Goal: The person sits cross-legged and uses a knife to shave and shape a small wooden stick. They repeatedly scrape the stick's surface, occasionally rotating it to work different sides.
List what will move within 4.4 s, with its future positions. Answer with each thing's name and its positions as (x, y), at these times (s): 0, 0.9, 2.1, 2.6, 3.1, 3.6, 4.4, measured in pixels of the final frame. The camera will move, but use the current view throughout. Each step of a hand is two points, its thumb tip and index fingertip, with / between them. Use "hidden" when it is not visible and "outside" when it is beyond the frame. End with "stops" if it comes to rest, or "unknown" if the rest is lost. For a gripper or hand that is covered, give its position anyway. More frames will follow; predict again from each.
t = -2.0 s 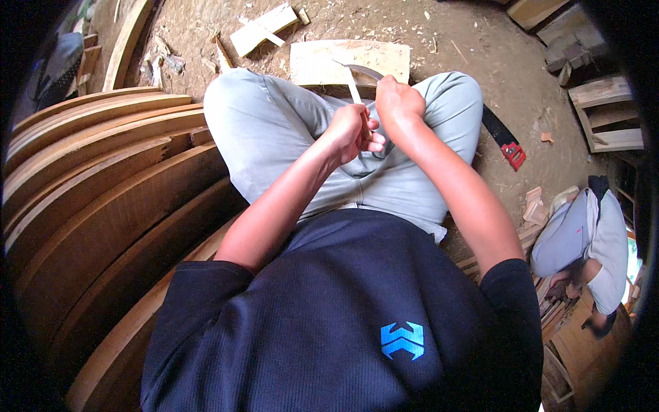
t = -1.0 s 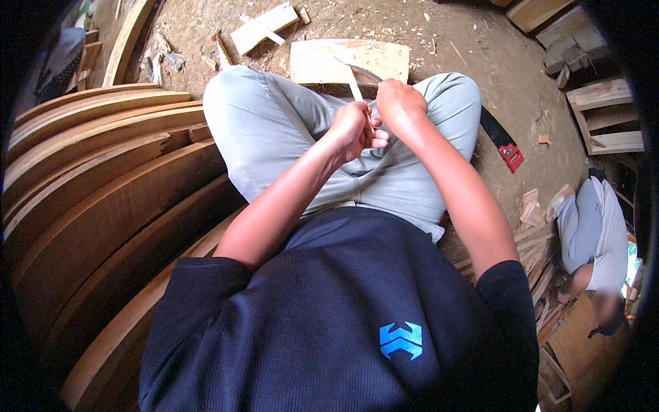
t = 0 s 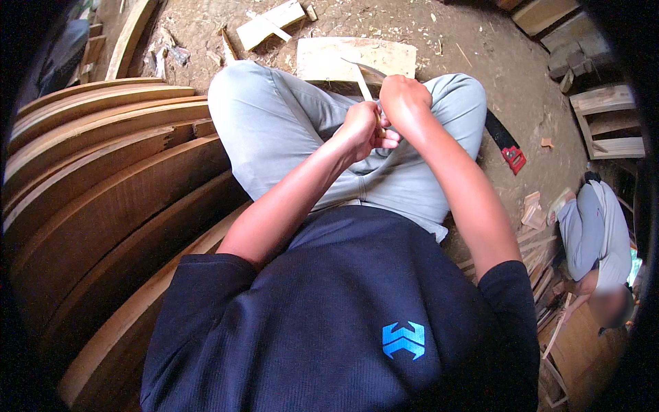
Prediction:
carving knife with steel blade: (381, 75) (389, 90) (391, 81) (403, 115) (394, 107) (402, 117) (399, 120)
left hand: (377, 105)/(389, 114) (369, 105)/(377, 113) (365, 110)/(373, 117) (368, 111)/(374, 117) (368, 114)/(375, 119) (374, 114)/(380, 119) (369, 119)/(377, 124)
right hand: (392, 98)/(393, 100) (403, 105)/(404, 109) (400, 92)/(403, 100) (413, 124)/(424, 134) (403, 122)/(410, 128) (417, 130)/(424, 136) (409, 135)/(417, 141)

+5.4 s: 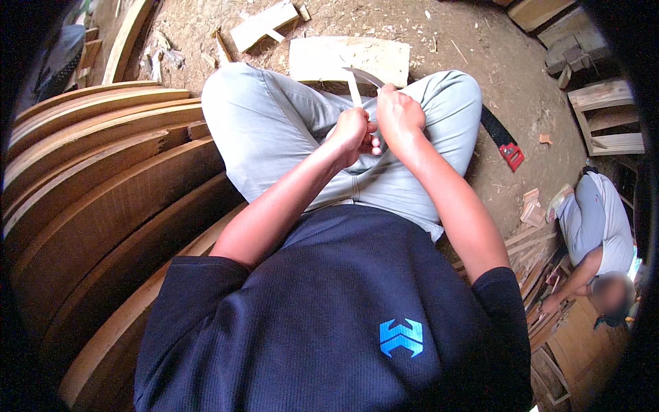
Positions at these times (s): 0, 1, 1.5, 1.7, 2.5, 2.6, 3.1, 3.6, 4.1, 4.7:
small pale wooden stick: (356, 98) (352, 98) (351, 96) (353, 97) (353, 98) (353, 97) (354, 98) (371, 91) (392, 97) (391, 97)
carving knife with steel blade: (378, 83) (384, 107) (389, 104) (389, 102) (390, 109) (395, 116) (381, 85) (399, 69) (423, 75) (427, 73)
left hand: (366, 116)/(371, 120) (355, 108)/(363, 113) (355, 106)/(361, 114) (358, 106)/(364, 114) (359, 108)/(366, 116) (359, 108)/(365, 115) (361, 111)/(366, 117) (364, 96)/(368, 122) (385, 108)/(395, 126) (382, 103)/(395, 116)
right hand: (390, 99)/(393, 99) (393, 119)/(401, 126) (398, 110)/(406, 119) (398, 111)/(406, 119) (399, 116)/(408, 123) (403, 126)/(413, 133) (392, 100)/(394, 101) (395, 73)/(390, 89) (401, 90)/(400, 83) (409, 83)/(404, 81)

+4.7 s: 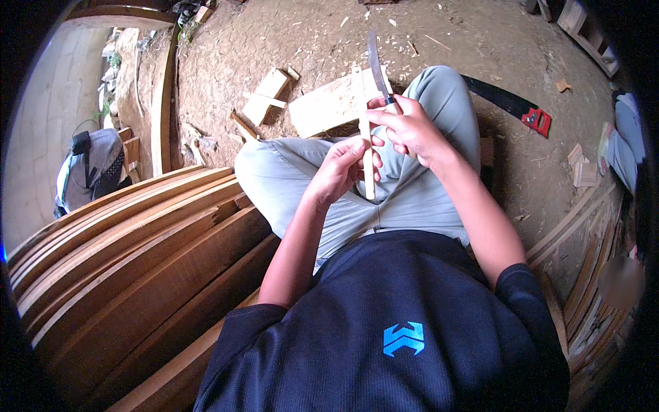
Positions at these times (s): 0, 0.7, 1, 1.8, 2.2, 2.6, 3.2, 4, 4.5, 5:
small pale wooden stick: (366, 130) (357, 124) (357, 125) (357, 134) (360, 137) (347, 136) stops
carving knife with steel blade: (385, 93) (373, 98) (372, 100) (372, 99) (378, 91) (382, 93) (381, 135) (374, 122) stops
left hand: (360, 139)/(380, 144) (363, 145)/(368, 140) (364, 147)/(366, 143) (365, 149)/(366, 152) (364, 150)/(370, 153) (350, 152)/(356, 160) (351, 146)/(358, 154) (356, 146)/(360, 152) stops
right hand: (371, 112)/(372, 110) (361, 123)/(361, 114) (359, 123)/(360, 117) (359, 119)/(361, 115) (363, 103)/(365, 102) (372, 99)/(374, 104) (388, 140)/(403, 148) (385, 131)/(394, 136) (392, 136)/(397, 140) (388, 135)/(392, 138)

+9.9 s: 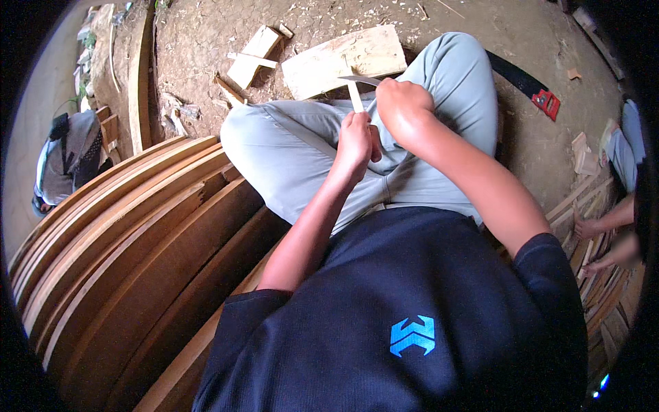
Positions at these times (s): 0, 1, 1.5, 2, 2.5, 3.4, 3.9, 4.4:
small pale wooden stick: (357, 104) (346, 102) (342, 105) (352, 106) (342, 108) (333, 110) stops
carving knife with steel blade: (376, 82) (382, 77) (385, 83) (377, 76) (387, 72) (369, 115) (375, 111) (373, 97)
left hand: (367, 116)/(370, 126) (352, 111)/(358, 116) (343, 116)/(352, 122) (361, 117)/(368, 122) (350, 118)/(358, 123) (336, 123)/(343, 128) (341, 120)/(349, 124) (339, 120)/(348, 125)
right hand: (392, 105)/(393, 104) (398, 90)/(399, 93) (397, 93)/(402, 98) (390, 96)/(391, 97) (392, 80)/(401, 88) (388, 128)/(390, 129) (391, 123)/(396, 123) (389, 108)/(392, 111)

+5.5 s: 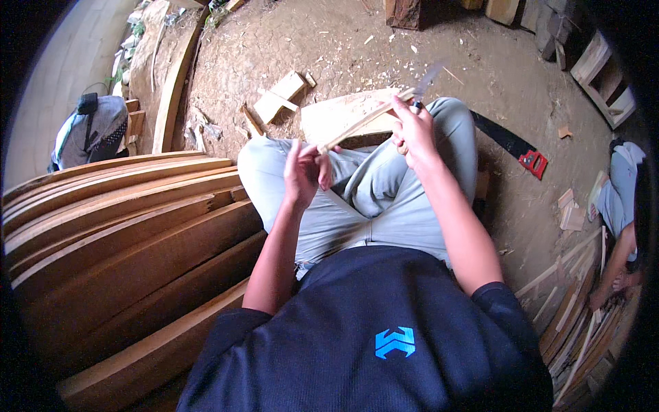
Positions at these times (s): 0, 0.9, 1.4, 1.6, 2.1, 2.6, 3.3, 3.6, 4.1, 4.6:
small pale wooden stick: (360, 123) (335, 132) (360, 141) (359, 143) (347, 148) (352, 148) stops
carving knife with steel blade: (419, 94) (413, 98) (387, 107) (388, 106) (375, 145) (377, 138) (375, 149) (375, 141) stops
left hand: (300, 140)/(338, 147) (336, 127)/(347, 129) (359, 144)/(366, 159) (355, 152)/(362, 163) (351, 157)/(355, 165) (358, 156)/(362, 170) stops
right hand: (396, 100)/(392, 103) (393, 111)/(392, 106) (367, 126)/(369, 121) (371, 120)/(373, 121) (387, 149)/(400, 160) (381, 143)/(396, 152) (382, 153)/(394, 163) (381, 145)/(391, 155) (388, 152)/(390, 156) (388, 157)/(390, 160)

